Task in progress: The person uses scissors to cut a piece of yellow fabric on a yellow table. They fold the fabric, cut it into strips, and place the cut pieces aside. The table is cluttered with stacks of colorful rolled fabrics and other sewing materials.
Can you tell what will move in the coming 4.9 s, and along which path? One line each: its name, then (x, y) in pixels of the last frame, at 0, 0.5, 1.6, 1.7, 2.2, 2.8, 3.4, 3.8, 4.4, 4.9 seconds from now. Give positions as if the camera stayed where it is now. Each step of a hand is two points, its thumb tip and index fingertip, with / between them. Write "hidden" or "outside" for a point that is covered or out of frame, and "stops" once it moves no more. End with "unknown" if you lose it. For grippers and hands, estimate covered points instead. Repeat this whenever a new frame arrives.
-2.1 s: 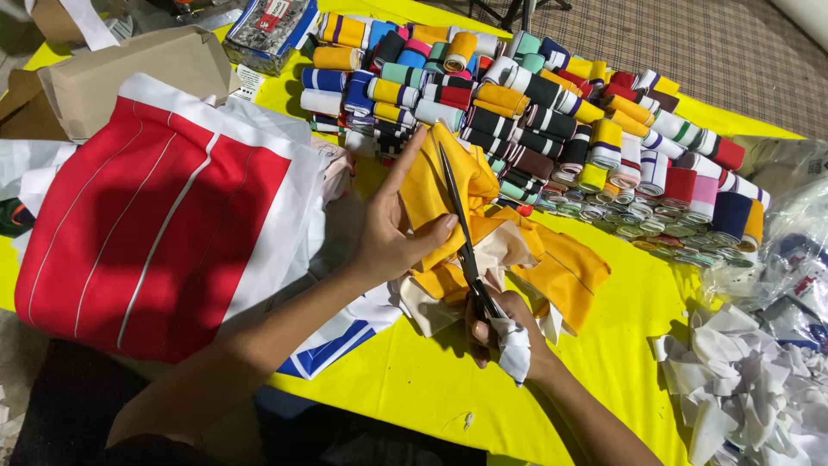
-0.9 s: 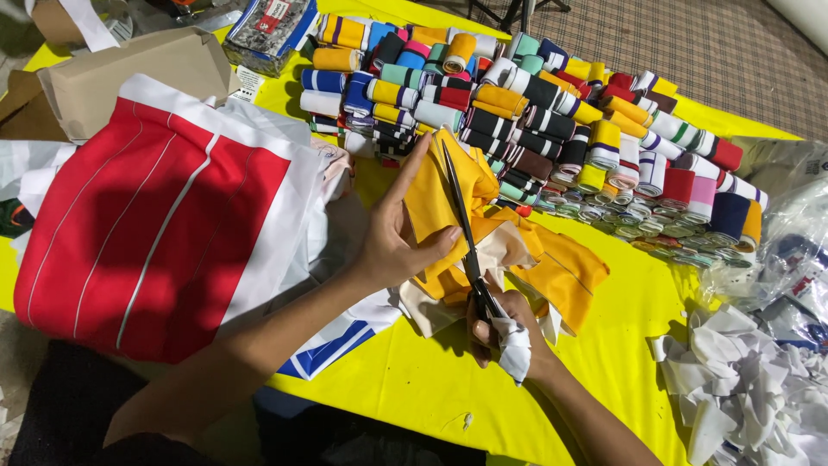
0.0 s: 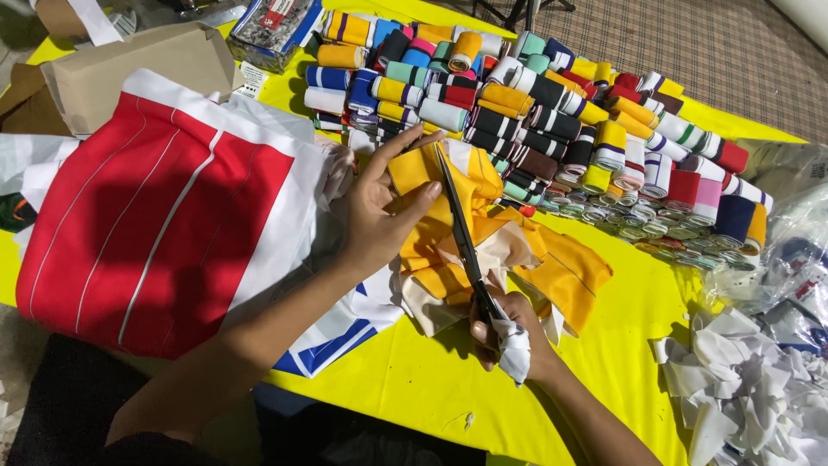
black scissors with cloth-wrapped handle: (470, 261) (471, 261) (474, 262) (473, 262) (471, 263) (473, 239) (471, 246) stops
yellow fabric strip with cream back: (420, 188) (426, 194) (434, 203) (431, 201) (426, 194) (440, 172) (439, 173) (439, 176) stops
left hand: (440, 193)/(418, 125) (450, 205)/(424, 135) (440, 203)/(443, 186) (443, 202)/(443, 185) (442, 197)/(437, 166) (455, 166)/(452, 134) (452, 175)/(445, 171) (457, 181)/(456, 166) (462, 184)/(457, 165) (459, 189)/(456, 165)
right hand: (455, 325)/(472, 343) (468, 326)/(477, 341) (475, 322)/(480, 338) (472, 322)/(480, 339) (476, 327)/(477, 333) (475, 292)/(469, 306) (473, 311)/(467, 314) (472, 316)/(465, 316) (473, 312)/(464, 319) (478, 310)/(469, 322)

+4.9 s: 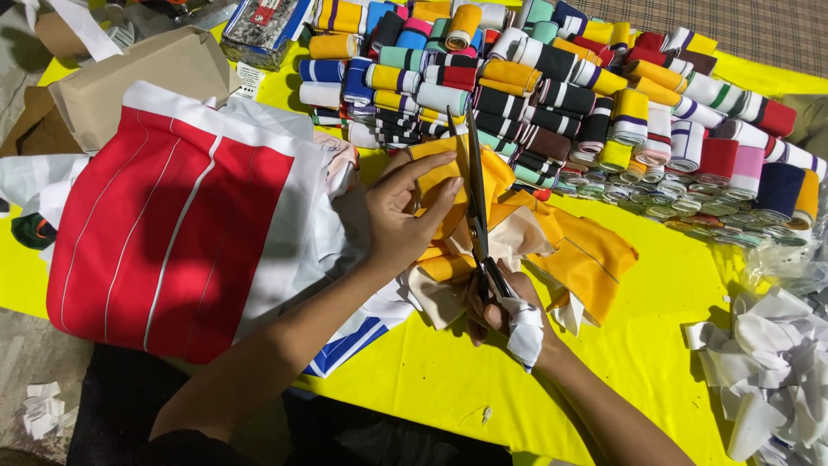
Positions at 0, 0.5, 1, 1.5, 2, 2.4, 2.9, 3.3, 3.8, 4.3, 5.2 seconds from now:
yellow fabric strip with cream back: (439, 175) (438, 173) (437, 173) (440, 176) (441, 175) (439, 175) (445, 179) (443, 178) (444, 180) (445, 183) (422, 257)
left hand: (459, 183)/(453, 157) (459, 183)/(453, 155) (458, 184)/(452, 154) (461, 188)/(456, 156) (464, 188)/(456, 155) (463, 188)/(456, 156) (466, 190)/(462, 157) (466, 188)/(459, 153) (466, 190)/(462, 156) (463, 193)/(459, 161) (530, 371)/(537, 294)
right hand: (486, 309)/(480, 320) (472, 297)/(480, 317) (473, 296)/(481, 314) (476, 299)/(484, 316) (478, 297)/(485, 318) (474, 295)/(479, 317) (471, 293)/(478, 314) (471, 294)/(481, 315) (464, 294)/(479, 316) (454, 299)/(466, 301) (539, 310)/(536, 272)

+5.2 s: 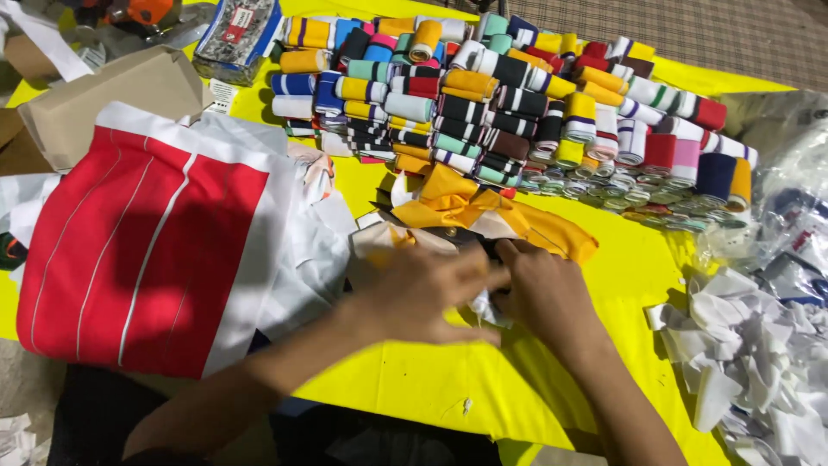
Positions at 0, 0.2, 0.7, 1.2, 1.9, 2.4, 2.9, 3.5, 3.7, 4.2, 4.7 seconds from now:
black scissors with cloth-wrapped handle: (459, 238) (399, 197) stops
yellow fabric strip with cream back: (395, 250) (408, 255) (459, 240) (478, 239) (447, 225) (488, 232) (474, 222) (492, 247) (495, 243) (488, 244) (470, 260)
left hand: (499, 351)/(503, 279) (498, 323)/(487, 302) (468, 250)/(486, 201) (480, 282)/(479, 273) (415, 140)/(449, 132) (502, 187)/(507, 228) (431, 157)/(458, 163) (484, 216)/(471, 257) (482, 222)/(463, 261) (491, 235)/(467, 261) (489, 299)/(474, 287)
right hand: (511, 300)/(507, 264) (508, 298)/(503, 265) (468, 272)/(458, 233) (492, 240)/(492, 251) (480, 303)/(477, 304) (486, 249)/(483, 248) (533, 267)/(529, 274) (556, 272)/(546, 282) (579, 278)/(574, 285) (528, 270)/(516, 271) (494, 263)/(472, 230)

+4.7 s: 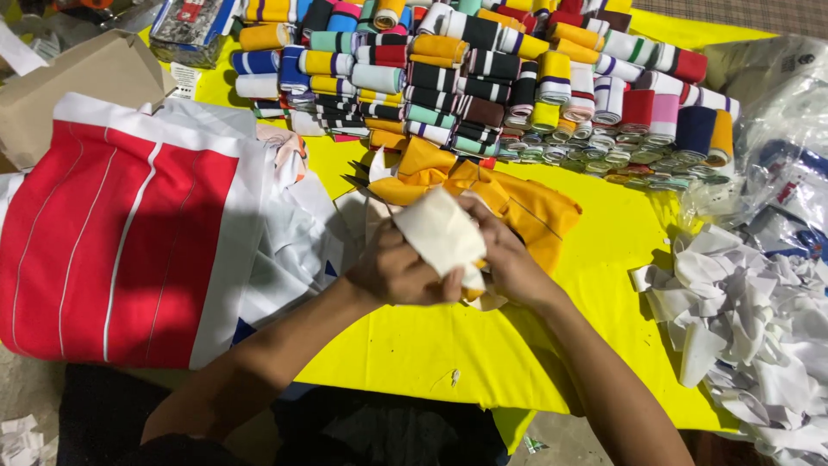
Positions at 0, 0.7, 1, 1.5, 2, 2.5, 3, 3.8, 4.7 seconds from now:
yellow fabric strip with cream back: (444, 237) (464, 254) (460, 249) (449, 241) (424, 211) (435, 210) (455, 216) (463, 222) (470, 236)
left hand: (462, 275)/(449, 264) (479, 275)/(442, 287) (461, 273)/(428, 290) (459, 199)/(459, 231) (417, 164)/(413, 140) (428, 187)/(426, 164) (459, 218)/(456, 200) (454, 202)/(455, 232) (467, 224)/(443, 254)
right hand: (469, 239)/(447, 207) (498, 206)/(455, 233) (472, 218)/(461, 241) (467, 221)/(458, 239) (453, 216)/(452, 221) (492, 190)/(488, 198) (461, 207)/(477, 193) (473, 204)/(473, 200) (483, 206)/(481, 220)

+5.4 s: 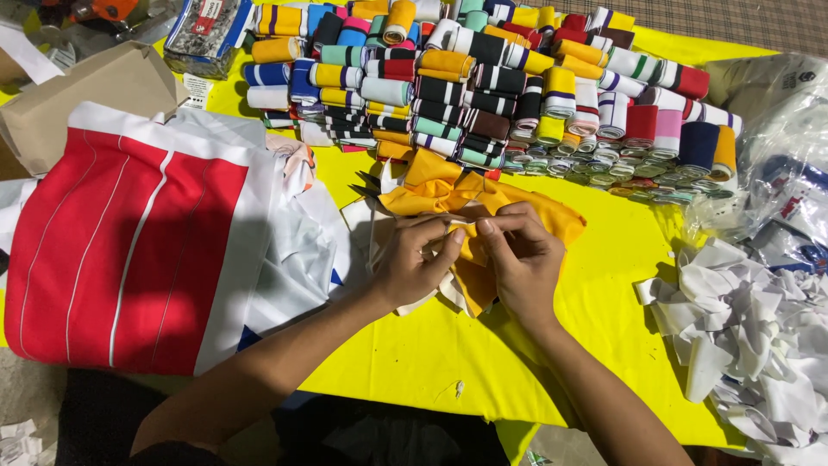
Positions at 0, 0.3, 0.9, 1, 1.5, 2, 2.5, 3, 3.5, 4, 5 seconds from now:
yellow fabric strip with cream back: (471, 256) (470, 254) (419, 199) (421, 196) (428, 207) (422, 180) (404, 173) (446, 204) (432, 206) (440, 204) (498, 242)
left hand: (464, 232)/(461, 253) (471, 219)/(480, 227) (350, 138)/(370, 157) (333, 128)/(355, 145) (280, 122)/(311, 112) (259, 120)/(284, 107) (238, 124)/(254, 100) (387, 174)/(406, 189) (459, 212)/(470, 190) (467, 223)/(474, 198) (466, 265)/(460, 249)
right hand: (479, 221)/(481, 220) (483, 220)/(484, 217) (463, 245)/(468, 257) (472, 235)/(478, 250) (550, 262)/(542, 273) (566, 232)/(574, 213) (558, 223)/(559, 217) (508, 213)/(507, 217) (467, 202)/(465, 215) (479, 193)/(467, 217) (539, 197)/(534, 178)

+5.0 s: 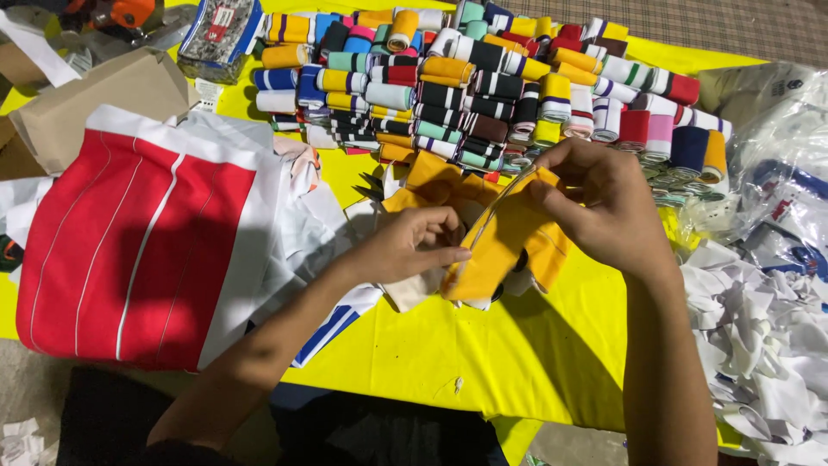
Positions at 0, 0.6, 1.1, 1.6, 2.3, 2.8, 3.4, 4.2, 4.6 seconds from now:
yellow fabric strip with cream back: (498, 236) (485, 249) (448, 279) (448, 273) (447, 271) (447, 265) (449, 255) (443, 225) (445, 232)
left hand: (468, 258)/(462, 243) (474, 321)/(480, 314) (447, 346)/(388, 360) (450, 226)/(461, 209) (442, 216)/(455, 215) (449, 223)/(458, 202) (438, 215)/(455, 212) (442, 209)/(449, 186) (445, 215)/(457, 201)
right hand: (537, 192)/(532, 173) (513, 183)/(504, 170) (459, 227)/(449, 215) (459, 218)/(459, 205) (477, 218)/(461, 211) (465, 230)/(460, 213) (480, 219)/(460, 208) (469, 212)/(456, 185) (469, 214)/(459, 199)

